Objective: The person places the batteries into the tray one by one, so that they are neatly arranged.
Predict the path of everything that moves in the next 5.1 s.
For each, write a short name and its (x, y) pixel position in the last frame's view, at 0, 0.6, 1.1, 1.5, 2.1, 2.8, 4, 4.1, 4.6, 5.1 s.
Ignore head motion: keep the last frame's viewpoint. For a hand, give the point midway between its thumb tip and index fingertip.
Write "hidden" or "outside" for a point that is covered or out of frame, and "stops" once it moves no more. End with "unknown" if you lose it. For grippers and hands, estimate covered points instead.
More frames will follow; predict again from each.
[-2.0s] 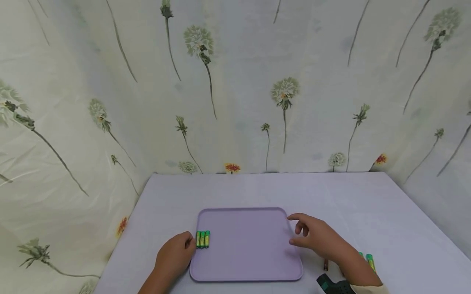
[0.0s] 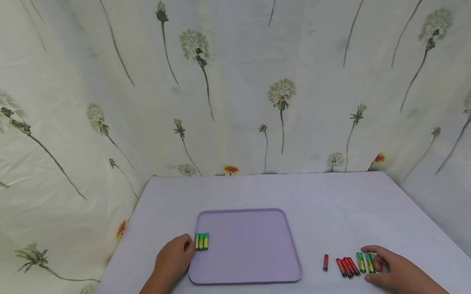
green and yellow battery: (370, 263) (370, 263) (368, 263) (367, 263) (370, 260) (350, 244) (288, 231) (283, 231) (263, 231) (246, 227)
right hand: (366, 261) (367, 260) (365, 261) (365, 260) (366, 257) (348, 242) (292, 229) (288, 229) (269, 230) (252, 227)

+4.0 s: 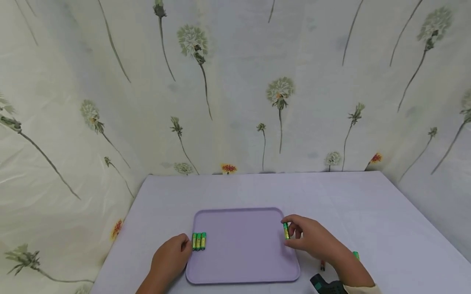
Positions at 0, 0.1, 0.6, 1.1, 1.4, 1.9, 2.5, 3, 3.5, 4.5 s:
green and yellow battery: (286, 231) (282, 231) (262, 231) (245, 227) (237, 224) (219, 231) (210, 235) (207, 239) stops
right hand: (290, 229) (286, 229) (267, 230) (250, 226) (243, 224) (226, 230) (217, 234) (215, 238) stops

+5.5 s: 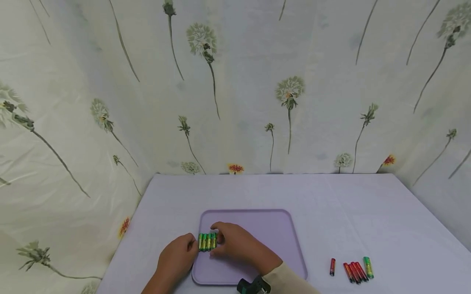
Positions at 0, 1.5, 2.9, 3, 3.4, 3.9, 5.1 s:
right hand: (220, 238) (239, 230) (346, 240) (353, 243) (369, 252) (368, 259) (367, 265)

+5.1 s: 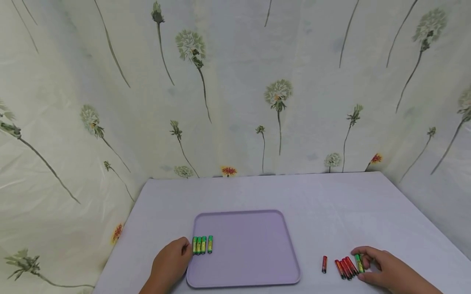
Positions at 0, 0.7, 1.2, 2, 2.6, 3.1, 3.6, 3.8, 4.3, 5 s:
green and yellow battery: (359, 263) (361, 258) (355, 250) (321, 236) (288, 232) (262, 233) (243, 237) (235, 239) (221, 240) (213, 241)
right hand: (357, 260) (359, 254) (354, 246) (321, 234) (291, 229) (267, 231) (249, 235) (241, 237) (228, 240) (220, 240)

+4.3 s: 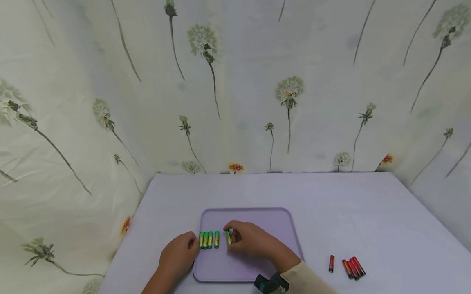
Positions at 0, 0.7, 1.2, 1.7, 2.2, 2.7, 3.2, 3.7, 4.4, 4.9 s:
green and yellow battery: (228, 237) (220, 237) stops
right hand: (235, 237) (227, 236) (225, 238) (225, 238) (226, 238) (227, 237) (233, 231) (253, 227) (291, 236) (337, 239)

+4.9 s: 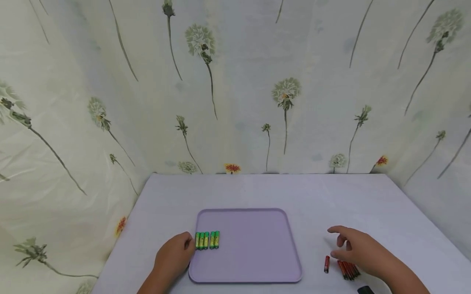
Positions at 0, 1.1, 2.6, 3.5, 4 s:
red and black battery: (356, 270) (356, 270) (354, 259) (335, 236) (312, 228)
right hand: (332, 240) (354, 260) (355, 258) (335, 236) (314, 227)

